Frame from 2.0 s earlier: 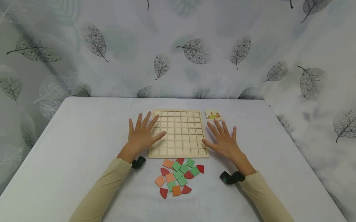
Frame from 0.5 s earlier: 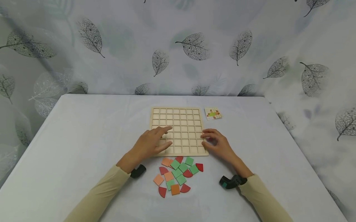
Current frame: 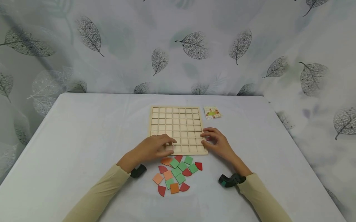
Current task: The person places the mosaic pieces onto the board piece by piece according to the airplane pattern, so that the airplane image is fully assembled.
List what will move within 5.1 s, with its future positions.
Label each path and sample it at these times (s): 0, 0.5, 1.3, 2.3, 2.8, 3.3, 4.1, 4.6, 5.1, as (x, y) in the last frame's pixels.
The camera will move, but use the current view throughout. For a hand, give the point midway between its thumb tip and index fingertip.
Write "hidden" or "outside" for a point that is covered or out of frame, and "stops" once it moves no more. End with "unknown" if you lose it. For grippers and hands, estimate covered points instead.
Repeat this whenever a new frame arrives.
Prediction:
orange square tile: (166, 161) (166, 161) (166, 161) (166, 161) (166, 158) (168, 154) (180, 150) (187, 146) (192, 142)
left hand: (176, 149) (171, 158) (167, 163) (167, 162) (168, 159) (170, 156) (183, 151) (190, 147) (194, 144)

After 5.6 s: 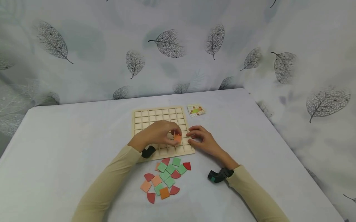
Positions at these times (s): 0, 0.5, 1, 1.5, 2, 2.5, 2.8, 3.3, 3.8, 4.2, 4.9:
orange square tile: (178, 139) (181, 130) (180, 126) (181, 126) (181, 127) (183, 127) stops
left hand: (180, 140) (184, 131) (183, 127) (184, 127) (184, 128) (184, 128) (184, 129) (184, 130) (183, 132) (185, 135) (188, 146)

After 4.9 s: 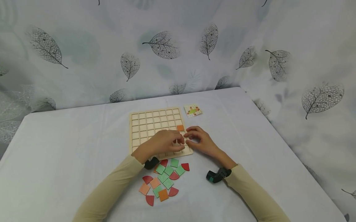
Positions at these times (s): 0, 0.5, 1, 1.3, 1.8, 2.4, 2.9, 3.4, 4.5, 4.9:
red quarter-circle tile: (186, 166) (186, 166) (186, 166) (188, 168) (188, 168) (187, 168) (187, 168) (187, 165) (183, 145) (180, 138)
left hand: (185, 146) (188, 156) (189, 164) (189, 166) (190, 169) (189, 169) (189, 169) (190, 166) (185, 146) (182, 139)

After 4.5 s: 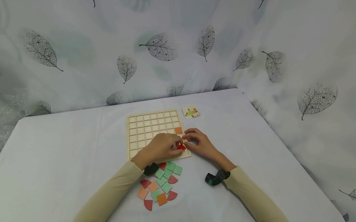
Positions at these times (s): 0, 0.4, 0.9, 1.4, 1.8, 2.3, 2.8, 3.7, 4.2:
red quarter-circle tile: (181, 147) (178, 140) (176, 137) (178, 138) (178, 139) (179, 137) stops
left hand: (183, 148) (180, 141) (179, 138) (179, 139) (178, 140) (180, 138) (180, 138) (178, 140) (176, 143)

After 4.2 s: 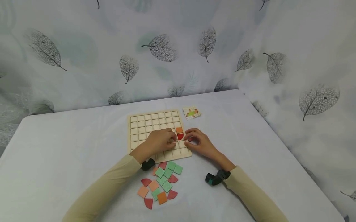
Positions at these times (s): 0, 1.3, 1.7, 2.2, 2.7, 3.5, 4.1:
red quarter-circle tile: (173, 179) (173, 179) (173, 179) (173, 179) (175, 177) (176, 174) (178, 169)
left hand: (177, 143) (177, 158) (177, 166) (175, 177) (175, 178) (175, 175) (177, 170)

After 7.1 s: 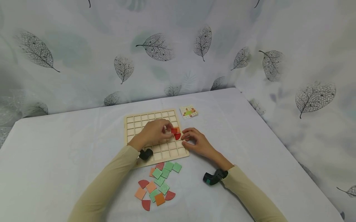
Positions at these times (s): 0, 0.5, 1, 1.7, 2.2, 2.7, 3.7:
left hand: (174, 133) (174, 129) (175, 128) (176, 127) (177, 126) (177, 126) (174, 125)

